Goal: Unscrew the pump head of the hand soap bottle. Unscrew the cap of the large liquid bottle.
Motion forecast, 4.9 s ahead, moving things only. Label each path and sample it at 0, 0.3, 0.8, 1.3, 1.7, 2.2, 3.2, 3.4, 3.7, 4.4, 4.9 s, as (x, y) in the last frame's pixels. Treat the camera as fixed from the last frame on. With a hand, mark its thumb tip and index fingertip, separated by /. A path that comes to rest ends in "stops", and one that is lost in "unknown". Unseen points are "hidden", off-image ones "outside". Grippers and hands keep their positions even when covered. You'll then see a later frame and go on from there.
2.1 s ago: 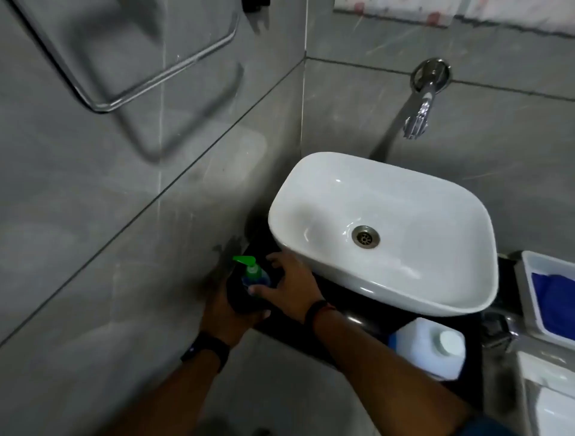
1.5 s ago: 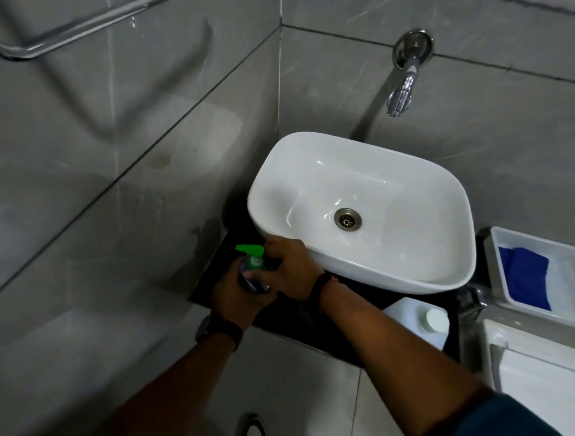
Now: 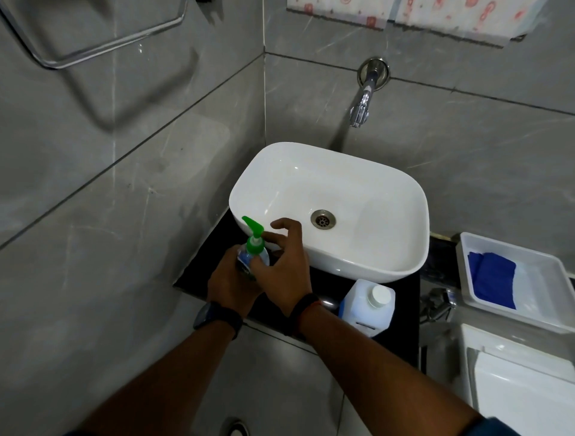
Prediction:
small clear Dettol hand soap bottle: (248, 260) (249, 260) (225, 263) (224, 272) stops
green pump head with tube: (255, 236) (256, 229) (281, 231) (271, 284) stops
white screw cap: (381, 295) (381, 295) (381, 295) (381, 295) (381, 295) (381, 295) (385, 292) (381, 289) (351, 268) (301, 312) (301, 316)
right hand: (244, 255)/(266, 231) (247, 242)/(257, 227) (279, 246)/(281, 236) (279, 292)/(278, 287) (279, 258)/(281, 251) (382, 321)/(394, 276) (361, 322)/(377, 283) (357, 322)/(375, 283) (357, 323)/(375, 286) stops

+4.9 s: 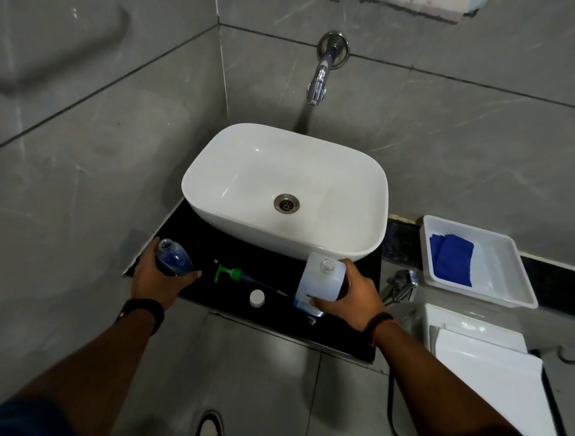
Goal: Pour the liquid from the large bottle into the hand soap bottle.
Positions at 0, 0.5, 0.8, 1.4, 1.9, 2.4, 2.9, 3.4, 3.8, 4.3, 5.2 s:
small clear Dettol hand soap bottle: (175, 258) (199, 216) (254, 133) (374, 25) (397, 15) (387, 17) (389, 27) (396, 23) (400, 17) (406, 8) (408, 4)
large translucent bottle of blue liquid: (319, 284) (327, 227) (382, 99) outside outside outside outside outside outside outside outside
left hand: (201, 275)/(166, 245) (229, 222)/(195, 197) (292, 150)/(238, 95) (446, 50)/outside (484, 41)/outside (474, 42)/outside (476, 51)/outside (481, 53)/outside (487, 44)/outside (502, 35)/outside (500, 34)/outside
right hand: (311, 304)/(326, 267) (313, 233)/(342, 204) (356, 118)/(417, 51) outside unknown

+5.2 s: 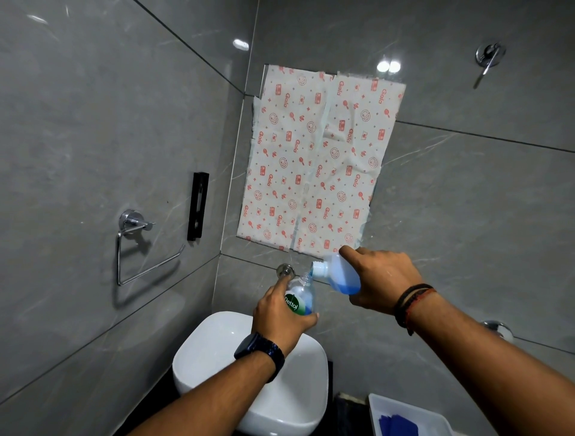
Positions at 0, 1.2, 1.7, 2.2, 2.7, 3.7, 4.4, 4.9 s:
right hand: (350, 290)/(342, 254) (349, 289)/(342, 252) (351, 288)/(344, 251) (353, 286)/(345, 250) (353, 285)/(345, 250) stops

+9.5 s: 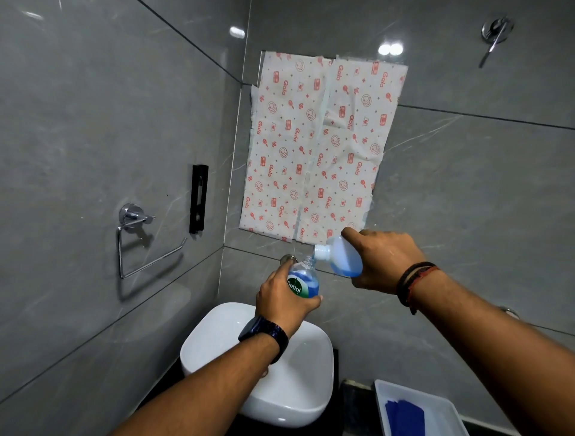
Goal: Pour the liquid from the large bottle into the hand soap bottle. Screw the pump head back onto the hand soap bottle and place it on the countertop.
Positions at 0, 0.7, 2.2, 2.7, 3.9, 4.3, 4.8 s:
small clear Dettol hand soap bottle: (303, 280) (196, 355) (164, 417) (165, 409) (208, 360) (209, 359) (211, 363)
green pump head with tube: hidden (206, 432) (205, 435) (201, 368) (215, 323) (216, 321) (216, 331)
large translucent bottle of blue liquid: (344, 256) (281, 374) outside stops
left hand: (322, 297)/(296, 263) (219, 360)/(195, 339) (184, 426)/(167, 403) (184, 420)/(169, 396) (226, 373)/(208, 345) (226, 372)/(208, 341) (229, 373)/(212, 340)
right hand: (351, 276)/(346, 239) (275, 388)/(293, 354) outside/(212, 426) (200, 378)/(205, 368) (213, 336)/(213, 321) (214, 333)/(213, 319) (208, 351)/(218, 323)

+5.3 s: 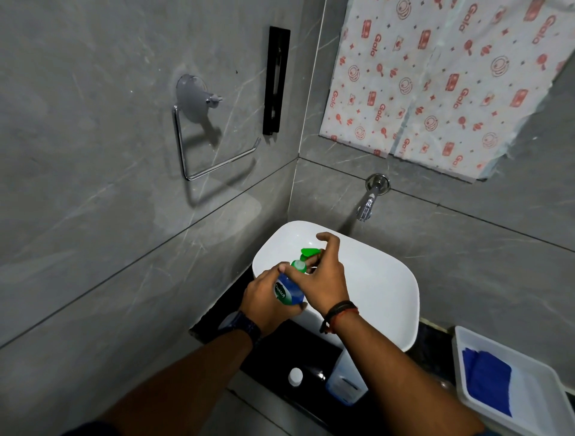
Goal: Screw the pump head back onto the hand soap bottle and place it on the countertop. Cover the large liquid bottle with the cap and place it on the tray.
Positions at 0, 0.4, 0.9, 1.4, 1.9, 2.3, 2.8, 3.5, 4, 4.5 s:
small clear Dettol hand soap bottle: (288, 289) (284, 291) (281, 287) (277, 284) (275, 285) (259, 293) (239, 309) (238, 318) stops
green pump head with tube: (303, 261) (297, 262) (293, 260) (284, 257) (279, 260) (261, 271) (240, 294) (235, 298) stops
large translucent bottle of blue liquid: (347, 379) (347, 379) (347, 379) (347, 379) (347, 379) (347, 379) (347, 379) (347, 379) (357, 372) (351, 366)
white screw cap: (296, 377) (296, 377) (296, 377) (296, 377) (296, 377) (296, 377) hidden hidden (298, 377) (312, 351)
left hand: (305, 303)/(292, 267) (298, 302)/(289, 266) (294, 301)/(286, 270) (288, 300)/(281, 266) (292, 299)/(278, 270) (276, 306)/(264, 273) (256, 324)/(240, 295) (264, 336)/(238, 332) (304, 390)/(304, 360) (322, 350)/(314, 339)
right hand: (281, 267)/(312, 237) (278, 268)/(316, 238) (277, 270)/(307, 235) (274, 271)/(295, 235) (273, 254)/(271, 250) (274, 264)/(276, 255) (253, 339)/(262, 320) (290, 332)/(292, 315) (342, 385)/(374, 354) (336, 377)/(361, 349)

